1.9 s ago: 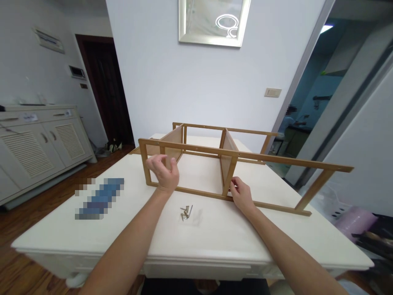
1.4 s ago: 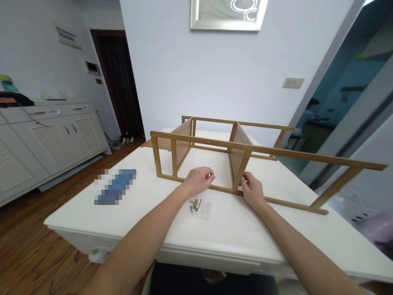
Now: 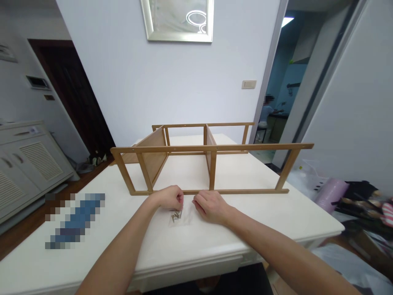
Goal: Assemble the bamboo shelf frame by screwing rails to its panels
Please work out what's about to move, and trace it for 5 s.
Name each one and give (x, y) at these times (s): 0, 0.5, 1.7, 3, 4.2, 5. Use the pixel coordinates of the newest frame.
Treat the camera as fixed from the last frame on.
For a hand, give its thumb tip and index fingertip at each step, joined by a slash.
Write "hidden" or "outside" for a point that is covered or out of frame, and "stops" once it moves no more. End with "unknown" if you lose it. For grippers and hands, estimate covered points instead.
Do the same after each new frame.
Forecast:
small metal screw: (181, 209) (185, 195) (225, 170) (219, 171) stops
left hand: (179, 209)/(180, 208) (183, 197)/(185, 195) (219, 176)/(210, 166) (217, 173)/(216, 172) stops
right hand: (196, 201)/(198, 204) (196, 200)/(197, 202) (226, 173)/(224, 170) (220, 175)/(217, 171) stops

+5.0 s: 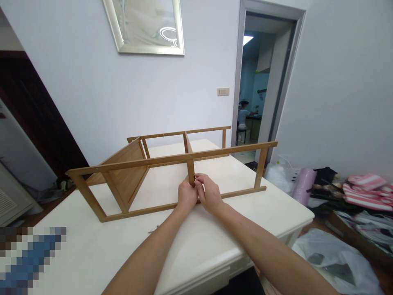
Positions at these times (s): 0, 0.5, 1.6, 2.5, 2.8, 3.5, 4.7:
small metal screw: (196, 179) hidden hidden (196, 156) (189, 151) (191, 152) (191, 158)
right hand: (198, 182)/(194, 181) (198, 182)/(195, 177) (198, 182)/(195, 178) (196, 158)/(196, 157) (189, 152)/(190, 151) (193, 156)/(191, 153) (190, 160)/(192, 156)

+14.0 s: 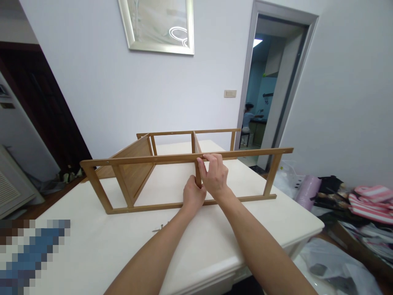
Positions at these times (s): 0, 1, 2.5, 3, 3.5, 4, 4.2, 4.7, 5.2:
small metal screw: hidden hidden hidden (162, 226) (165, 201) (176, 203) (183, 200) hidden hidden
left hand: (205, 184)/(201, 181) (206, 185)/(201, 183) (152, 240)/(155, 225) (159, 235)/(162, 225) (166, 206)/(166, 206) (174, 202)/(175, 203) (182, 200)/(185, 197) (197, 198)/(196, 201) (197, 198)/(197, 200)
right hand: (202, 160)/(203, 157) (203, 157)/(204, 159) (176, 228)/(168, 225) (178, 220)/(171, 219) (170, 221)/(168, 220) (187, 212)/(185, 212) (214, 197)/(211, 197) (213, 199)/(205, 197) (213, 198)/(205, 197)

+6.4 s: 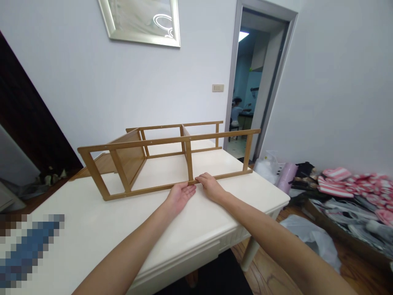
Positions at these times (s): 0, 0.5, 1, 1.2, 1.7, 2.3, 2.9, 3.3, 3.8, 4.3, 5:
bamboo shelf frame: (187, 150) (186, 149) (186, 145) (185, 144) (184, 141) stops
left hand: (187, 183)/(190, 180) (181, 178)/(187, 177) (179, 171)/(186, 172) (177, 169)/(185, 170) (173, 164)/(185, 165) stops
right hand: (203, 183)/(193, 180) (204, 181)/(192, 178) (202, 172)/(194, 169) (198, 169)/(191, 165) (203, 168)/(197, 165) (202, 167)/(196, 166) (202, 167)/(197, 165) (202, 166)/(198, 163) (194, 166)/(191, 164) (193, 169)/(191, 169) (192, 170)/(189, 164)

